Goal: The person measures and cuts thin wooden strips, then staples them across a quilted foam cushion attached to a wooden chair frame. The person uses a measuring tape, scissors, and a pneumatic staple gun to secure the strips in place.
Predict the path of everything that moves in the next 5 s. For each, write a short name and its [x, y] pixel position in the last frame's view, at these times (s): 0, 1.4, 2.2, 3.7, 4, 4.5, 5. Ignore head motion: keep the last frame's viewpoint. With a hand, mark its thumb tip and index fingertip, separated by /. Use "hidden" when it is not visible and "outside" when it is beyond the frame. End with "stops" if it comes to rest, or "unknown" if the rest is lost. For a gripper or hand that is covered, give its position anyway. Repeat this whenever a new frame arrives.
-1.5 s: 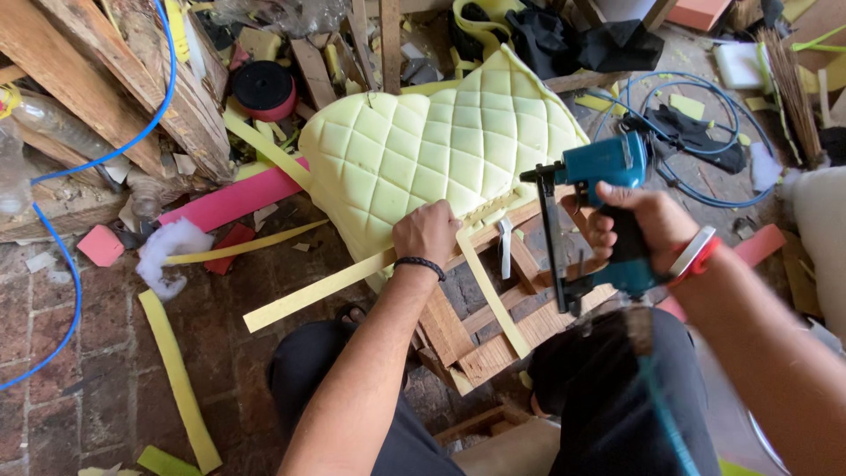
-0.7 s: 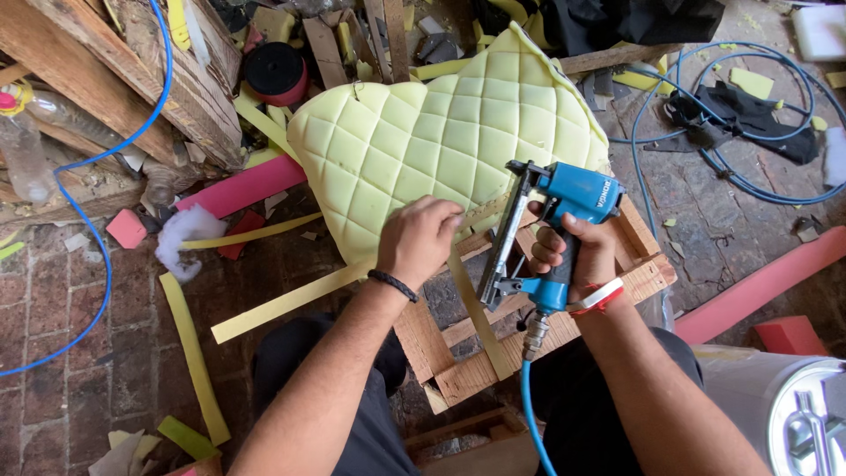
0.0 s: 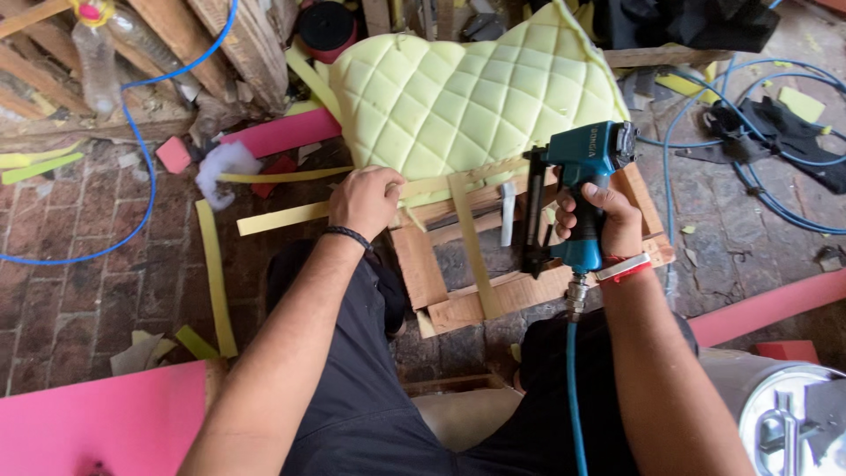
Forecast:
blue pneumatic staple gun: [579, 185] [536, 137] [536, 137] [510, 175] [502, 176] [485, 177] [468, 174]
short thin wooden strip: [473, 246] [396, 231] [408, 268] [402, 259] stops
right hand: [587, 185]/[558, 178] [407, 253]/[412, 230] [442, 334]/[425, 287] [505, 195]/[519, 202] [494, 197]/[506, 204] [482, 195]/[498, 202] [468, 195]/[483, 204]

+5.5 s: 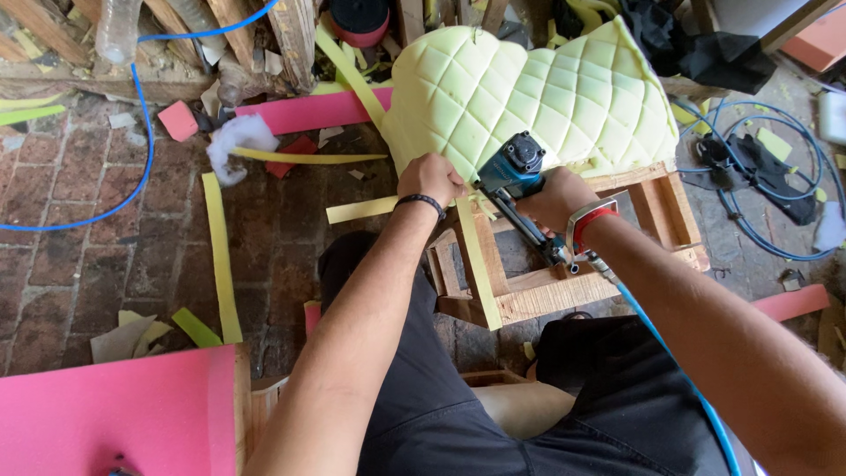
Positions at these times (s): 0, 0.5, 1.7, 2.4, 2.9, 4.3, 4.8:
blue pneumatic staple gun: [521, 188] [514, 185] [491, 178] [524, 184] [513, 187] [580, 178] [562, 178]
left hand: [467, 190]/[460, 187] [451, 194]/[445, 190] [447, 191]/[437, 188] [453, 191]/[444, 190] [445, 190]/[433, 184] [468, 178]/[470, 180] [478, 178]/[479, 182]
right hand: [520, 209]/[532, 218] [514, 208]/[524, 215] [502, 200]/[515, 196] [522, 208]/[532, 212] [511, 211]/[520, 214] [567, 201]/[579, 209] [562, 204]/[574, 212]

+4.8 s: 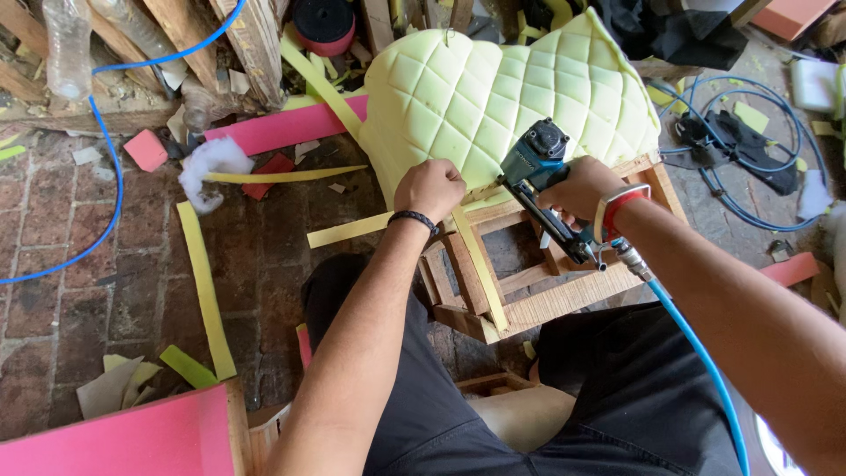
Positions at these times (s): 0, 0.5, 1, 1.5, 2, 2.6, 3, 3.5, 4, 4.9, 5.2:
blue pneumatic staple gun: [542, 178] [568, 179] [580, 180] [601, 187] [569, 180] [662, 273] [652, 269] [709, 287] [687, 281] outside [786, 403]
short thin wooden strip: [480, 267] [483, 261] [483, 261] [515, 251] [514, 252] [452, 254] [628, 274] [556, 333] [557, 344] [559, 362] [561, 363]
left hand: [457, 185]/[458, 189] [461, 181]/[461, 183] [458, 181]/[460, 185] [475, 172]/[481, 177] [474, 174]/[480, 179] [465, 167]/[467, 175] [626, 291]/[614, 246] [701, 351]/[670, 303] [703, 313]/[693, 297] [608, 275]/[608, 295] [601, 268]/[604, 284]
right hand: [544, 204]/[557, 211] [561, 203]/[573, 208] [568, 202]/[583, 207] [594, 211]/[606, 215] [570, 206]/[590, 215] [691, 268]/[661, 249] [692, 280]/[662, 248] [763, 304]/[745, 303] [728, 301]/[714, 280] outside [786, 419]/[830, 410]

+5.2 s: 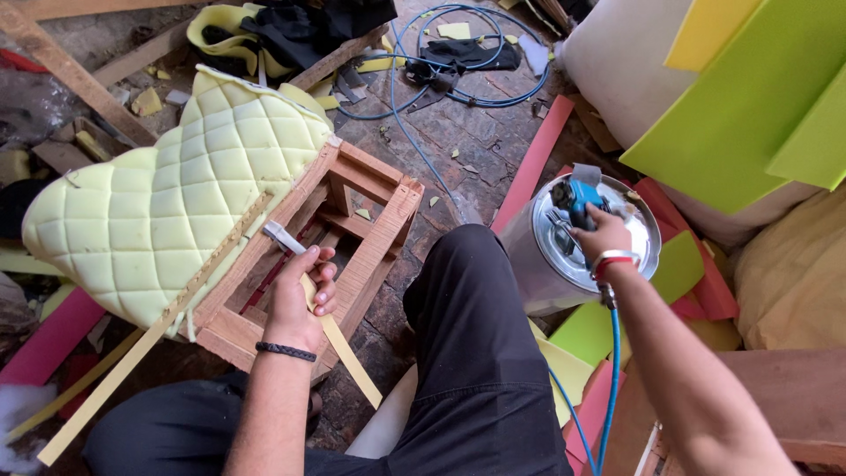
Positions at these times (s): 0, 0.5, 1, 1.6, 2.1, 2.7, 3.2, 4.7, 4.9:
blue pneumatic staple gun: [582, 214] [557, 218] stops
wooden chair frame with quilted foam cushion: [227, 231] [227, 231] [238, 212] [251, 214] [189, 198] [196, 260] [277, 233] [237, 245] [226, 245]
short thin wooden strip: [341, 344] [336, 320] [335, 219] [312, 242] [327, 204] [325, 189] [390, 144] [366, 138] [364, 144]
long thin wooden strip: [161, 324] [161, 324] [161, 324] [161, 324] [161, 324] [161, 324] [161, 324] [332, 132] [330, 133]
left hand: [311, 250]/[327, 259] [257, 231]/[291, 245] [173, 311]/[188, 309] [181, 338]/[251, 300] [176, 242]/[227, 228] [279, 189]/[305, 218] [319, 223]/[320, 216] [136, 346]/[120, 364] [160, 301]/[156, 297]
right hand: [570, 231]/[589, 202] [429, 214]/[421, 194] [298, 216]/[296, 224] [300, 208]/[285, 230] [312, 163]/[299, 174] [323, 196]/[325, 214] [383, 154]/[395, 162] [344, 150]/[349, 157] [344, 158]/[347, 161]

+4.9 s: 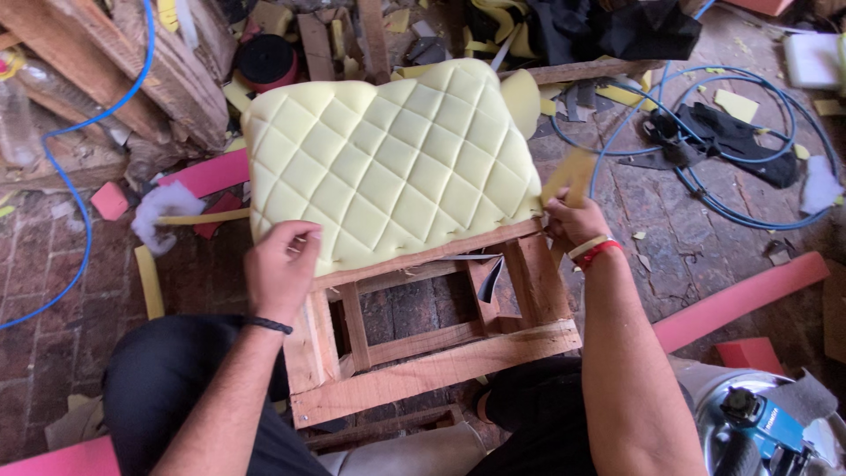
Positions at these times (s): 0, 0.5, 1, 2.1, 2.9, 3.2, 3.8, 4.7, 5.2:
blue pneumatic staple gun: [759, 431] [759, 431] [759, 431] [759, 431] [777, 457] [720, 291] [588, 211] [570, 203] [562, 214]
short thin wooden strip: [576, 196] [567, 228] [561, 210] [541, 293] [542, 301] [544, 300] stops
long thin wooden strip: [562, 178] [515, 211] [519, 226] [524, 223] [529, 225] [526, 223] [517, 227] stops
left hand: [315, 234]/[315, 228] [500, 213]/[492, 210] [515, 218]/[509, 217] [522, 219]/[510, 218] [520, 220]/[510, 220] [521, 220]/[510, 221] [522, 226]/[512, 225] [527, 224]/[515, 222] [527, 220]/[517, 218]
right hand: [545, 196]/[545, 200] [529, 207]/[539, 204] [529, 231]/[555, 220] [564, 368]/[549, 305] [748, 459]/[824, 474] [694, 306]/[705, 280] [587, 237]/[607, 218] [580, 234]/[601, 215] [574, 234]/[602, 213]

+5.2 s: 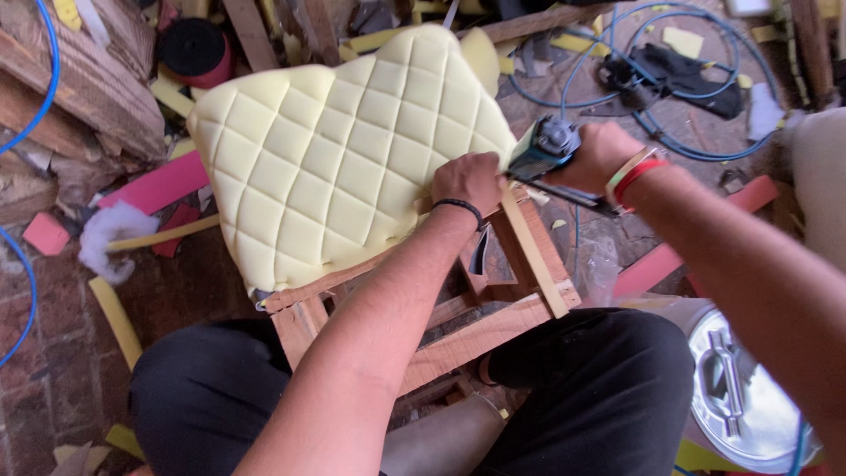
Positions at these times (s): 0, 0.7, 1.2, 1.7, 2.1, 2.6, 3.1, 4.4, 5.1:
blue pneumatic staple gun: [550, 159] [758, 343] [762, 420] [762, 420] [762, 420] [762, 420] [762, 420] [547, 183] [517, 182]
short thin wooden strip: [534, 251] [529, 238] [529, 238] [497, 239] [484, 257] [484, 259] [483, 259] [490, 259] [494, 260]
long thin wooden strip: [500, 188] [477, 181] stops
left hand: [502, 176]/[490, 175] [462, 182]/[457, 185] [448, 191]/[444, 190] [449, 193]/[445, 188] [455, 188]/[445, 187] [457, 189]/[444, 189] [456, 186]/[444, 188] [458, 187]/[450, 187] [463, 187]/[451, 187]
right hand: [549, 183]/[571, 158] [713, 341]/[750, 320] [687, 289]/[708, 281] [490, 237]/[492, 218] [466, 247]/[471, 223] [516, 339]/[482, 275] [539, 321]/[526, 272] [535, 182]/[555, 188] [523, 188]/[545, 191]

